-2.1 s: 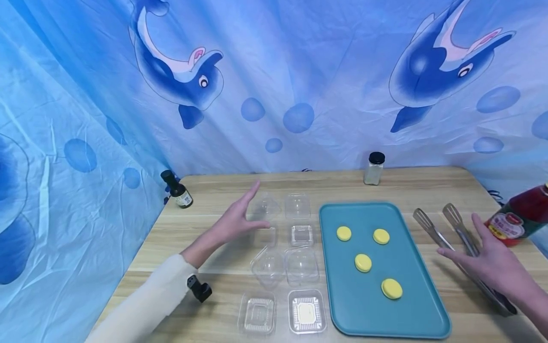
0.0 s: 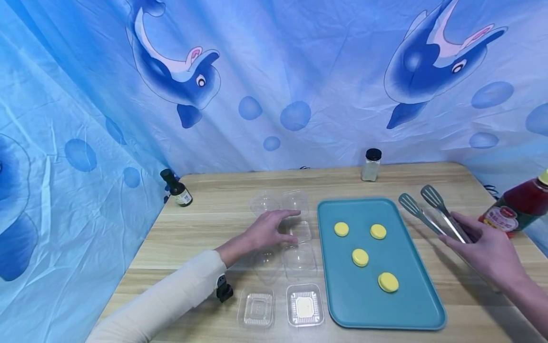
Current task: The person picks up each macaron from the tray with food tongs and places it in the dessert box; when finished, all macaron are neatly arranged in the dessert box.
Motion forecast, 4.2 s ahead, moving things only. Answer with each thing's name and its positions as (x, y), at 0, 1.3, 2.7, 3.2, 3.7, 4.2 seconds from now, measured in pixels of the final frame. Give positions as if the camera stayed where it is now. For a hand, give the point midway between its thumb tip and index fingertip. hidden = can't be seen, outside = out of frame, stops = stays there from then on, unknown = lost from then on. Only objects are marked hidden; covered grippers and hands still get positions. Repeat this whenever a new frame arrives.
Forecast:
metal food tongs: (452, 232) (422, 243) (403, 228) (369, 223) (342, 227) (333, 225)
yellow macaron: (378, 232) (378, 232) (364, 218) (330, 218) (307, 225) (300, 226)
right hand: (447, 226) (417, 247) (403, 231) (364, 226) (337, 230) (326, 228)

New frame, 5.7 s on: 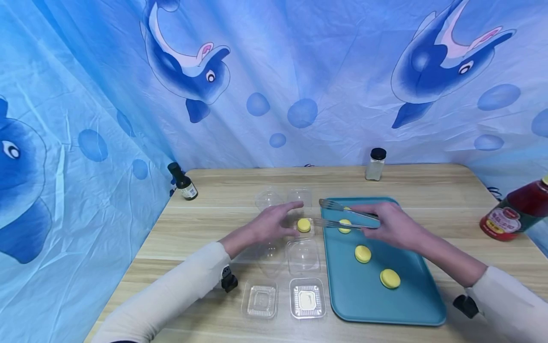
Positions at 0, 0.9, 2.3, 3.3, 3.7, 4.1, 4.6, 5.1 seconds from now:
metal food tongs: (361, 220) (388, 231) (384, 233) (375, 221) (354, 215) (328, 213) (308, 218) (301, 219)
yellow macaron: (345, 226) (345, 226) (345, 226) (334, 214) (315, 209) (290, 212) (270, 220) (265, 222)
left hand: (297, 219) (260, 220) (257, 224) stops
right hand: (353, 220) (382, 231) (380, 236) (371, 223) (350, 216) (322, 216) (299, 220) (291, 220)

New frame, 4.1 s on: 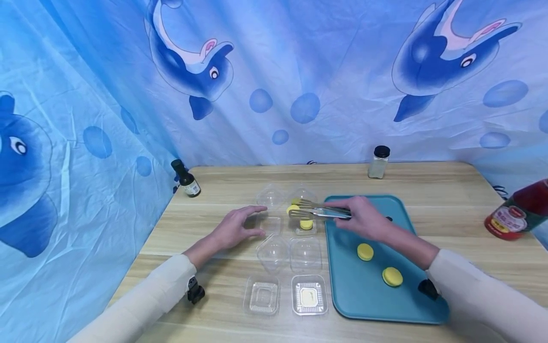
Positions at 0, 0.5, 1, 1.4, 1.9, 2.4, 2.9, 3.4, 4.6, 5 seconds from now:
metal food tongs: (331, 212) (311, 216) (305, 217) (304, 217) (304, 216) (303, 216) (311, 213) (331, 208) (406, 248) (413, 254)
yellow macaron: (294, 211) (273, 218) (268, 220) stops
left hand: (261, 222) (261, 222) (261, 222) (261, 222) (260, 222) (260, 222) (261, 222) (261, 221) (290, 258) (300, 288)
right hand: (326, 214) (302, 218) (294, 218) (291, 218) (289, 218) (289, 218) (299, 214) (323, 209) (394, 249) (400, 255)

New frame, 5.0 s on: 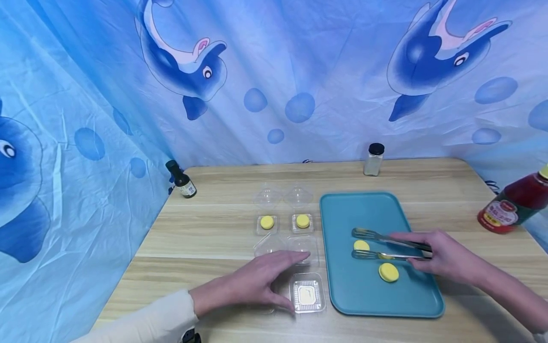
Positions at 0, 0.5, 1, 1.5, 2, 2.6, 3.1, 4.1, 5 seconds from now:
metal food tongs: (408, 250) (410, 251) (411, 251) (409, 249) (393, 258) (367, 279) (358, 285) stops
yellow macaron: (361, 249) (361, 249) (361, 248) (359, 245) (340, 259) (315, 287) (306, 292) stops
left hand: (296, 286) (301, 295) stops
right hand: (395, 251) (398, 254) (400, 255) (399, 251) (380, 261) (353, 284) (341, 289) stops

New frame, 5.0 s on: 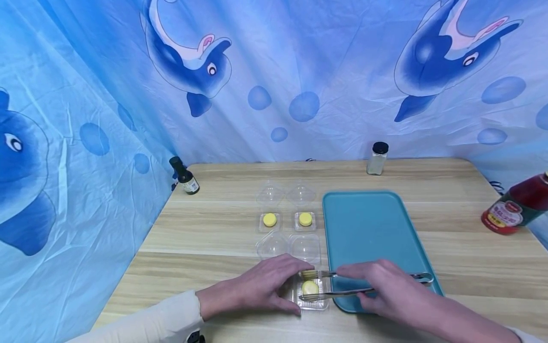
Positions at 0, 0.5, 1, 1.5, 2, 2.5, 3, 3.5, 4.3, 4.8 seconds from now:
metal food tongs: (361, 283) (389, 271) (421, 269) (435, 271) (441, 271) (444, 269) (433, 263) (402, 257) (341, 267) (317, 275)
yellow macaron: (391, 272) (391, 272) (391, 272) (391, 272) (391, 272) (391, 269) (381, 262) (351, 258) (295, 277) (272, 287)
left hand: (304, 294) (302, 293) (281, 282) (261, 291) stops
right hand: (343, 286) (369, 276) (402, 272) (419, 274) (427, 274) (432, 274) (421, 266) (389, 259) (328, 271) (302, 280)

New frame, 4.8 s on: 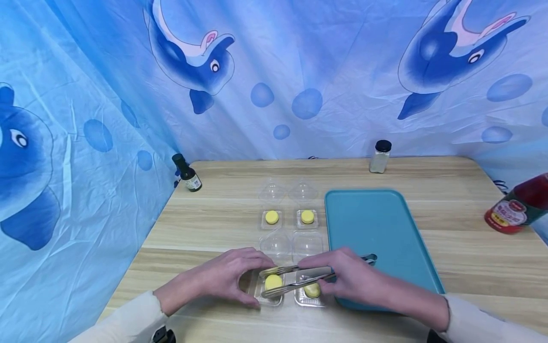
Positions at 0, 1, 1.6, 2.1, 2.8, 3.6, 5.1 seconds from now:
metal food tongs: (319, 272) (312, 275) (315, 273) (313, 276) (315, 274) (349, 260) (456, 246)
yellow macaron: (274, 284) (264, 289) (264, 289) (264, 289) (267, 287) stops
left hand: (264, 290) (263, 290) (263, 290) (263, 290) (263, 290) (264, 291) (258, 246)
right hand: (304, 277) (296, 279) (298, 278) (296, 279) (299, 277) (332, 262) (452, 227)

